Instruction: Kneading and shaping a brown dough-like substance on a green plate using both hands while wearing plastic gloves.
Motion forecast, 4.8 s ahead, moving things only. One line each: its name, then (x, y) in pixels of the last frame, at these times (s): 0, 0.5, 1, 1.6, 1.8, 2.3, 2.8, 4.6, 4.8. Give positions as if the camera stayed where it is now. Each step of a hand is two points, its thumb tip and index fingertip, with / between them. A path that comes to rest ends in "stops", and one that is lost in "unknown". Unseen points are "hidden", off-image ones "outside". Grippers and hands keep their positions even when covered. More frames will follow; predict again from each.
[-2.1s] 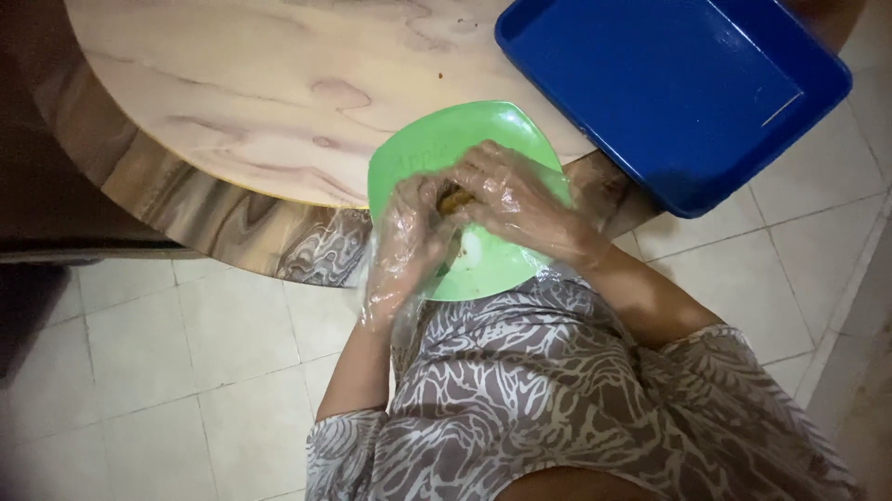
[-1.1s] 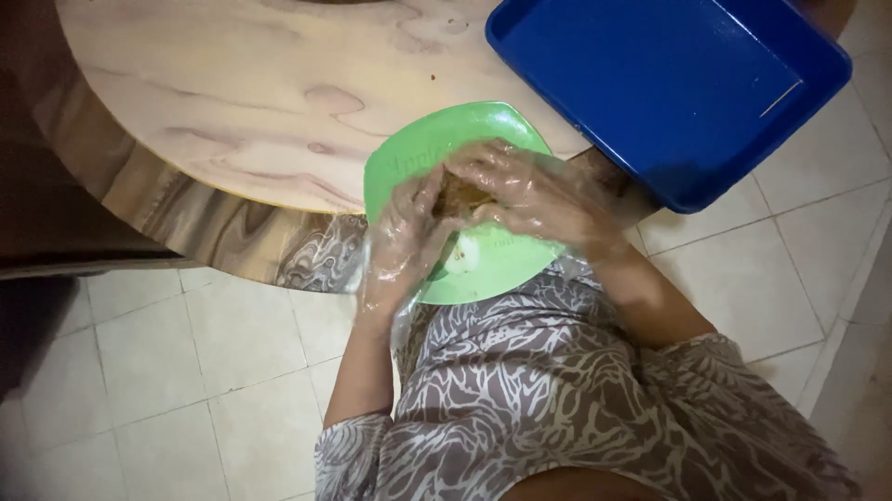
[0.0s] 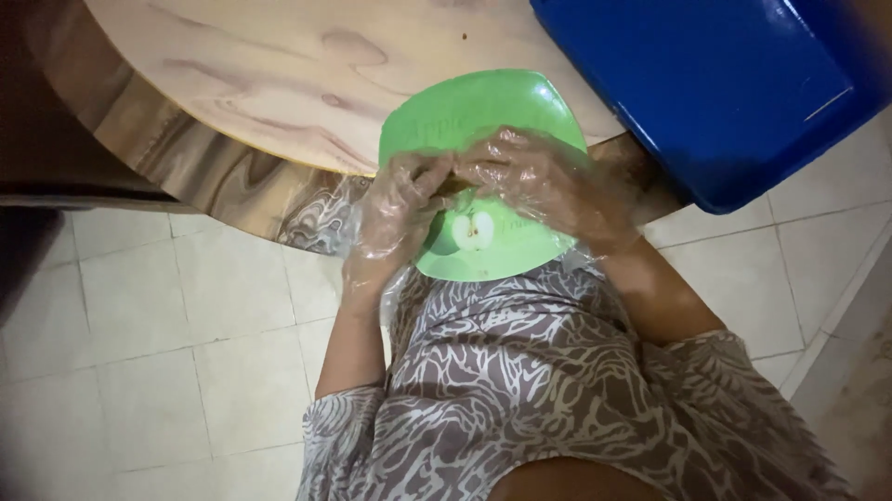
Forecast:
brown dough: (454, 182) (460, 174) (464, 171) (476, 176) (468, 179) (461, 172) (470, 178) (478, 172) (455, 176)
left hand: (449, 196)/(443, 159) (449, 188)/(455, 168) (429, 190)/(433, 159) (431, 185)/(435, 151) (444, 189)/(440, 154) (446, 188)/(443, 155) (443, 183)/(448, 157) (464, 204)/(453, 158) (447, 193)/(441, 167)
right hand: (469, 197)/(462, 174) (509, 168)/(479, 165) (505, 178)/(487, 150) (531, 204)/(508, 160) (494, 216)/(472, 154) (479, 165)/(478, 160) (490, 207)/(469, 151) (500, 190)/(486, 134) (470, 185)/(469, 168)

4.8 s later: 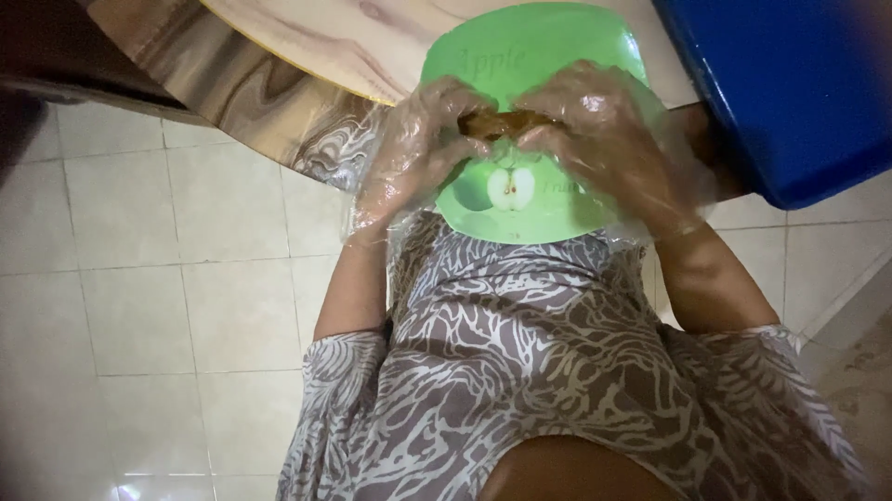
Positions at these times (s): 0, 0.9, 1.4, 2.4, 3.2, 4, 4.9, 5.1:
brown dough: (506, 124) (542, 131) (536, 132) (545, 129) (540, 136) (524, 132) (533, 129) (531, 133)
left hand: (494, 142)/(492, 111) (515, 131)/(547, 115) (503, 157)/(514, 110) (539, 157)/(530, 133) (497, 166)/(518, 112) (491, 157)/(513, 127) (505, 170)/(522, 116) (509, 156)/(523, 109)
right hand: (521, 136)/(521, 116) (555, 143)/(543, 82) (572, 149)/(556, 91) (538, 158)/(537, 118) (567, 160)/(557, 98) (534, 140)/(530, 127) (535, 169)/(532, 99) (540, 162)/(527, 110)

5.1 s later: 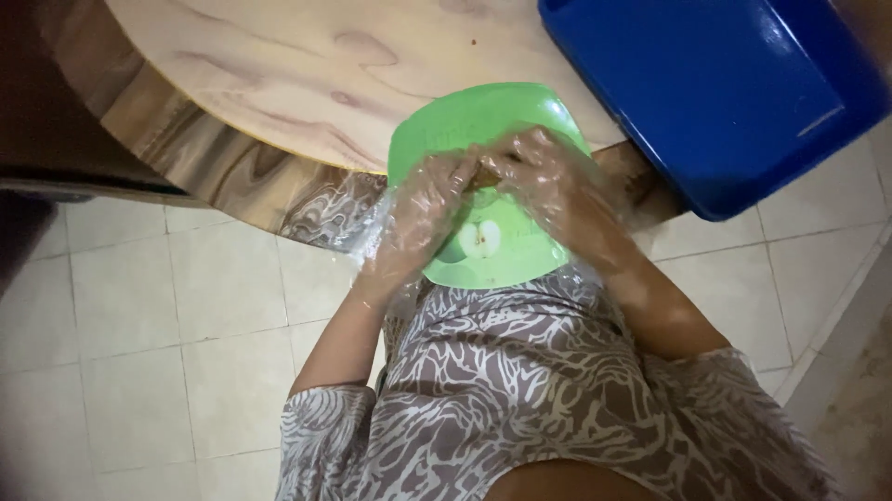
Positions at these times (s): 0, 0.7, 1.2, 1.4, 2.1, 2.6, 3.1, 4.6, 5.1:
brown dough: (482, 177) (480, 132) (484, 138) (481, 136) (476, 145) (476, 148) (481, 141) (471, 157) (466, 155)
left hand: (472, 199)/(478, 159) (442, 149)/(445, 133) (472, 149)/(471, 132) (465, 151)/(463, 147) (489, 158)/(464, 148) (470, 163)/(460, 145) (467, 142)/(457, 138) (483, 198)/(479, 144) (452, 177)/(460, 159)
right hand: (484, 197)/(469, 157) (509, 174)/(496, 106) (499, 139)/(496, 129) (489, 134)/(490, 134) (482, 155)/(476, 133) (483, 151)/(485, 132) (488, 139)/(495, 120) (469, 177)/(455, 124) (473, 167)/(451, 127)

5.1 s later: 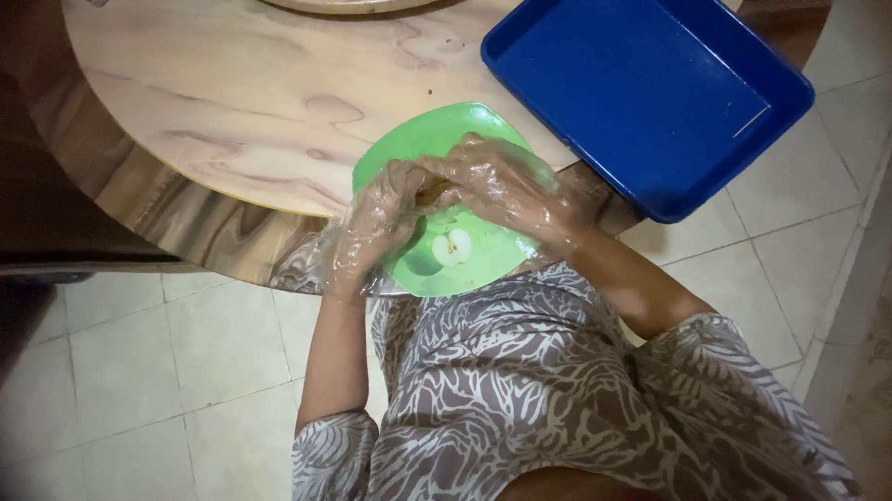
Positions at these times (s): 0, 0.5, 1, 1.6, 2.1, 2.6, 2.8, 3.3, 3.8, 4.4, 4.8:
left hand: (424, 212)/(429, 195) (431, 213)/(432, 188) (428, 211)/(429, 184) stops
right hand: (442, 201)/(416, 168) (464, 178)/(440, 174) (459, 169)/(444, 170) (461, 178)/(458, 180) (462, 204)/(441, 166) (460, 193)/(444, 161) (466, 189)/(450, 159) (462, 189)/(448, 167) (464, 193)/(452, 180) (469, 195)/(458, 193) (463, 187)/(451, 189)

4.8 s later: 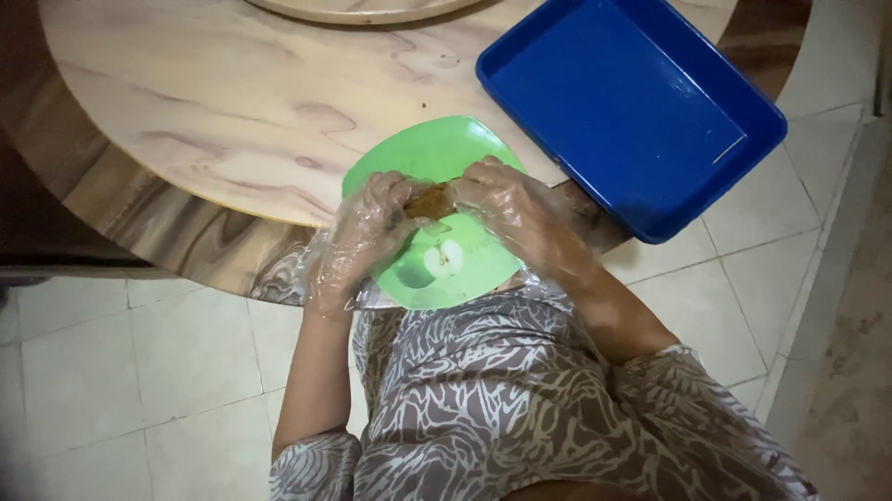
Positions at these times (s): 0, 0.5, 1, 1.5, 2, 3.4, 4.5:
right hand: (462, 201)/(451, 203) (476, 190)/(456, 181) (456, 196)/(447, 200) (485, 199)/(451, 188) (447, 204)/(430, 198) (475, 179)/(484, 120) (450, 206)/(420, 159)

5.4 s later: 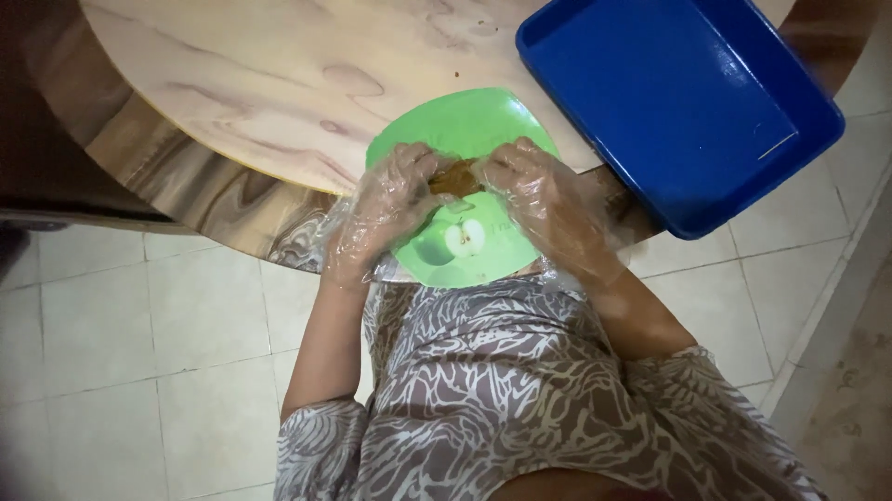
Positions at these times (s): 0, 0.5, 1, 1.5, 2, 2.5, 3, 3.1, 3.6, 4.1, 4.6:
brown dough: (454, 178) (462, 178) (466, 175) (463, 177) (458, 178) (473, 176) (486, 182) (488, 185) (461, 188) (454, 185) (480, 182)
left hand: (454, 200)/(449, 167) (443, 206)/(442, 171) (444, 207)/(443, 171) (450, 199)/(449, 166) (452, 199)/(448, 167) (459, 203)/(456, 159) (471, 186)/(467, 184) (471, 189)/(467, 182) (454, 214)/(458, 168) (436, 211)/(453, 159) (408, 201)/(449, 166)
right hand: (488, 180)/(484, 181) (498, 173)/(500, 185) (503, 159)/(503, 174) (490, 169)/(487, 169) (485, 170)/(485, 163) (516, 177)/(529, 139) (730, 148)/(846, 90) (728, 153)/(844, 91) (509, 191)/(487, 181) (476, 210)/(462, 161) (530, 185)/(510, 180)

